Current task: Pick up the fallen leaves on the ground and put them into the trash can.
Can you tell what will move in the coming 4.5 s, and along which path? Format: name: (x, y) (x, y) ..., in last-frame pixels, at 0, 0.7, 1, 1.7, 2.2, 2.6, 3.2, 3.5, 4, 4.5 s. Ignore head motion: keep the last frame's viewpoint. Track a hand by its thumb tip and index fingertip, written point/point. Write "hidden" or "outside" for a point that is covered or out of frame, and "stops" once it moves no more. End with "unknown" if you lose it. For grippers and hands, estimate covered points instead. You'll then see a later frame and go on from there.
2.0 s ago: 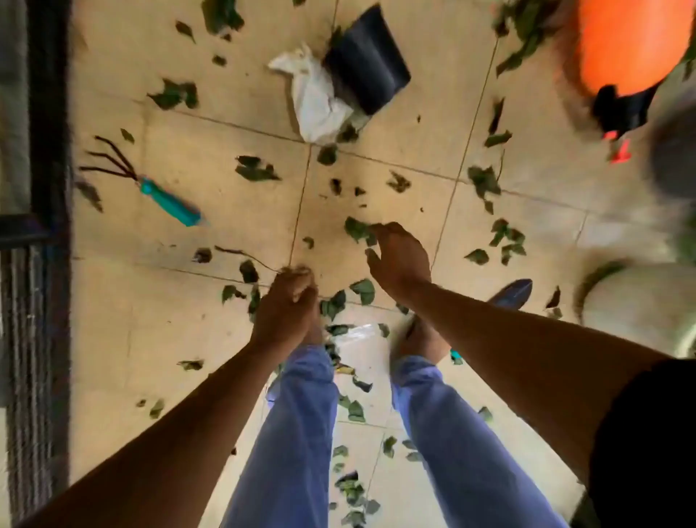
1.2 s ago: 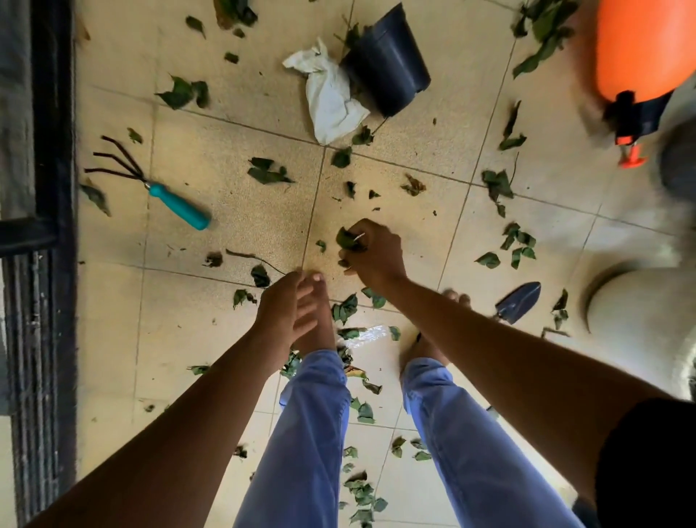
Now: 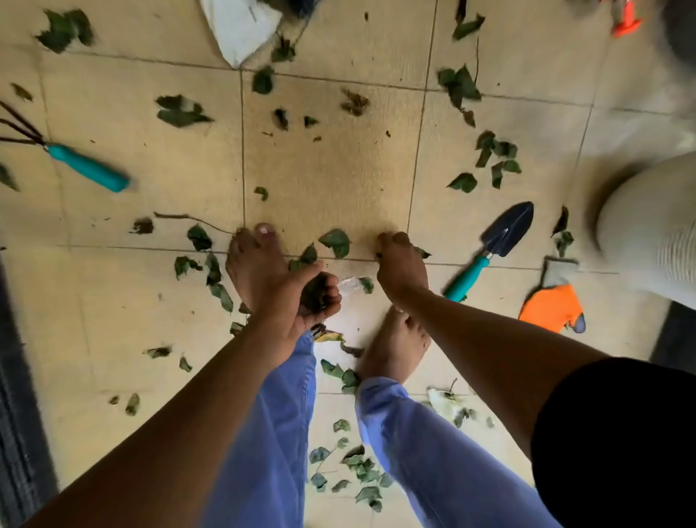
bunch of green leaves: (315, 293) (358, 339) (342, 345) (307, 362) (270, 355) (264, 357) (273, 369) (272, 363) (264, 369) (250, 363)
lobed green leaf: (419, 254) (432, 276) (432, 276) (377, 290) (372, 292) (372, 292) (362, 291) (361, 293) (355, 262) hidden
left hand: (325, 270)/(337, 284) (356, 291)/(385, 314) (344, 309)/(360, 322) (300, 336)/(325, 351) (265, 319)/(290, 329) (256, 323)/(278, 338) (270, 339)/(289, 357) (266, 333)/(288, 350) (259, 338)/(281, 354) (240, 336)/(262, 345)
right hand: (392, 261)/(382, 245) (384, 367)/(380, 333) (429, 299)/(429, 274) (390, 278)/(377, 274) (273, 394)/(266, 362) (386, 303)/(390, 284) (374, 287)/(371, 283) (370, 294)/(371, 282) (363, 262)/(354, 258) (337, 254)/(322, 237)

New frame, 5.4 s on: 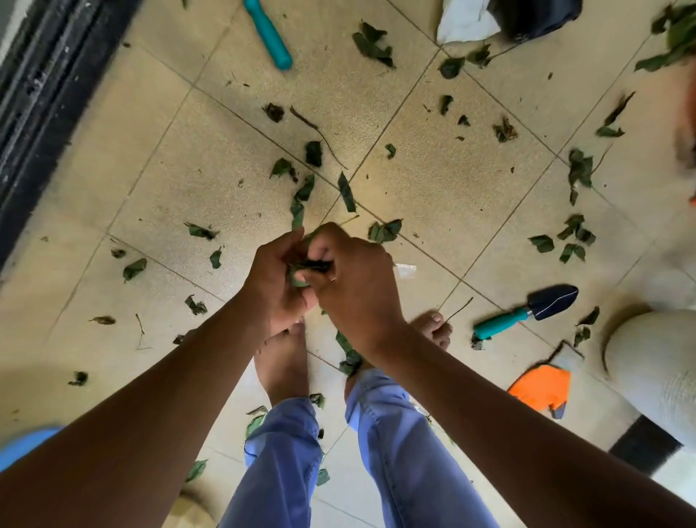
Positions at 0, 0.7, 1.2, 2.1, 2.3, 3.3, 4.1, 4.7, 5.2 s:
bunch of green leaves: (301, 270) (283, 268) (274, 287) (256, 275) (253, 271) (263, 271) (243, 257) (256, 270) (238, 272)
folded green leaf: (384, 231) (384, 231) (374, 238) (347, 194) (346, 201) (368, 177) hidden hidden hidden
long narrow green leaf: (346, 192) (346, 192) (346, 192) (346, 192) (346, 192) (382, 149) hidden hidden hidden
left hand: (304, 236)/(333, 249) (277, 235)/(307, 246) (274, 259)/(297, 268) (254, 244)/(280, 251) (251, 241)/(276, 246) (257, 242)/(284, 248) (246, 239)/(267, 223) (243, 235)/(263, 224) (226, 238)/(243, 228)
right hand: (302, 273)/(318, 259) (356, 244)/(355, 228) (385, 251)/(372, 224) (360, 207)/(342, 180) (362, 207)/(347, 197) (369, 180)/(354, 180) (264, 290)/(236, 265) (260, 306)/(256, 255) (306, 183)/(304, 148)

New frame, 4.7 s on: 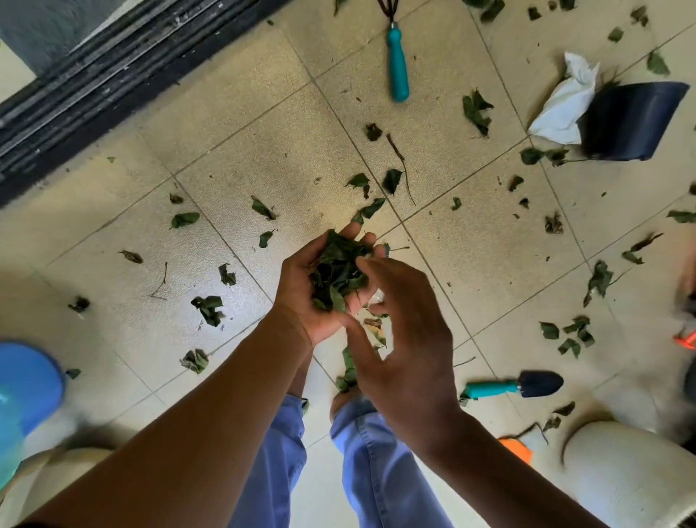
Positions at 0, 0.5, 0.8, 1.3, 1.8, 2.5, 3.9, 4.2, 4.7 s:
bunch of green leaves: (337, 271) (313, 265) (305, 269) (295, 269) (274, 268) (262, 276) (185, 308) (150, 294) (109, 342)
dark green leaf: (391, 181) (391, 181) (374, 196) hidden hidden hidden hidden hidden hidden
crumpled green leaf: (359, 183) (359, 183) (359, 183) (358, 185) (359, 193) (372, 139) hidden hidden hidden
pointed green leaf: (262, 208) (262, 208) (262, 208) (262, 208) (262, 208) (262, 208) (238, 213) (159, 268) hidden
left hand: (335, 235)/(363, 234) (312, 231)/(335, 229) (302, 236)/(324, 235) (295, 238)/(316, 238) (270, 233)/(292, 235) (256, 241)/(276, 242) (173, 278)/(187, 270) (123, 258)/(152, 240) (89, 283)/(115, 269)
right hand: (354, 309)/(371, 264) (381, 205)/(391, 175) (383, 217)/(383, 187) (378, 198)/(370, 187) (372, 193)/(360, 188) (382, 141)/(372, 130) (246, 213)/(232, 212) (153, 269)/(117, 268) (114, 355)/(102, 333)

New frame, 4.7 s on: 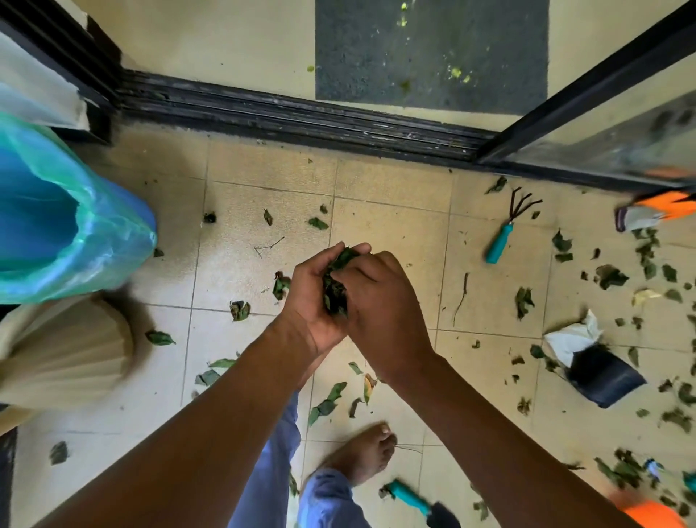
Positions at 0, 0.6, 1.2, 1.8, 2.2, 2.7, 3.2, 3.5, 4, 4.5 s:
bunch of green leaves: (336, 283) (287, 306) (238, 328) (257, 331) (260, 327) (269, 314) (273, 310) (277, 309) (279, 306) (269, 310)
twisted green leaf: (364, 331) (364, 331) (364, 331) (359, 316) (355, 306) (361, 302) (362, 304) (373, 304) (354, 329) (367, 300)
left hand: (344, 249)/(368, 256) (281, 274)/(304, 276) (234, 302)/(251, 304) (255, 305)/(272, 308) (256, 301)/(274, 304) (268, 289)/(286, 293) (272, 286)/(289, 291) (276, 285)/(294, 289) (279, 282)/(296, 287) (267, 285)/(285, 289)
right hand: (353, 294)/(336, 276) (322, 317)/(310, 276) (377, 320)/(380, 295) (368, 330)/(359, 326) (358, 297)/(360, 285) (372, 292)/(375, 286) (357, 310)/(360, 304) (368, 309)/(367, 309) (357, 334)/(353, 324) (360, 306)/(360, 305)

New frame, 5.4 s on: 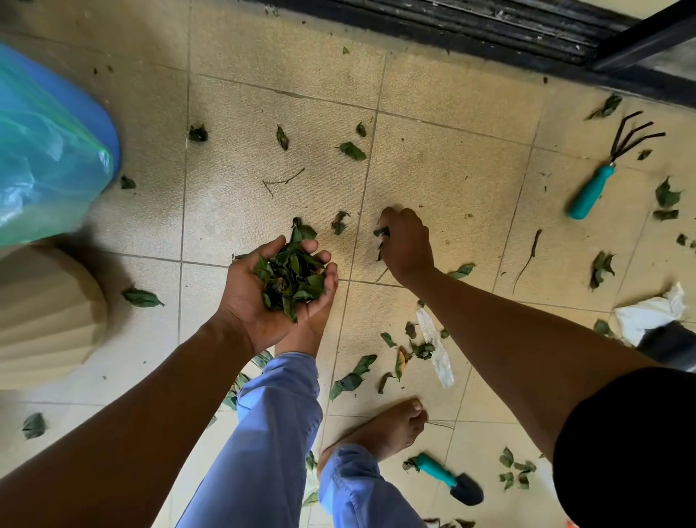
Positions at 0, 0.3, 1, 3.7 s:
bunch of green leaves: (291, 278) (278, 272) (254, 243) (223, 309)
small curled green leaf: (382, 232) (380, 214) (340, 164) hidden
left hand: (286, 240)/(315, 248) (272, 234)/(299, 241) (245, 206)/(273, 209) (320, 277)/(317, 267)
right hand: (395, 239)/(383, 228) (383, 220)/(379, 216) (358, 147)/(357, 138) (343, 238)/(327, 216)

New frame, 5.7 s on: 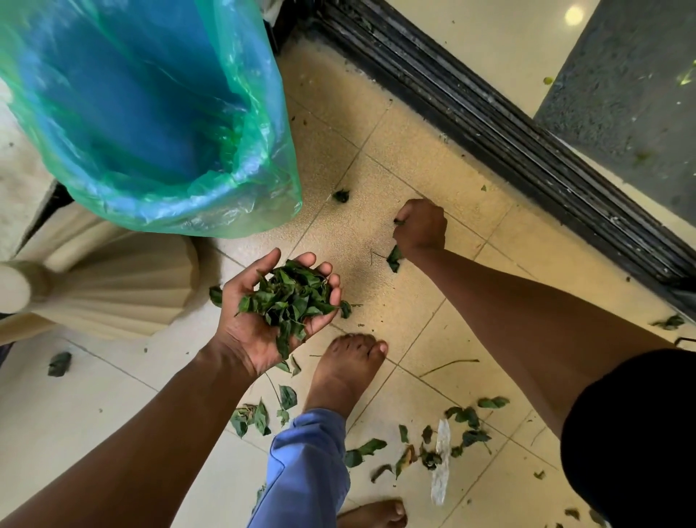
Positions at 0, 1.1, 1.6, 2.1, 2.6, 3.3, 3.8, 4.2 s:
bunch of green leaves: (289, 299) hidden (273, 314) (272, 398) outside outside (60, 516) (103, 458)
slim brownish leaf: (398, 222) (364, 215) (337, 212) hidden hidden hidden hidden hidden
small dark crumpled leaf: (341, 196) (341, 196) (340, 206) (288, 370) hidden hidden hidden hidden
right hand: (404, 225)/(399, 219) (377, 224)/(371, 210) (351, 206)/(343, 200) (298, 377)/(288, 365) outside outside (277, 468)/(281, 443) (291, 410)/(295, 383)

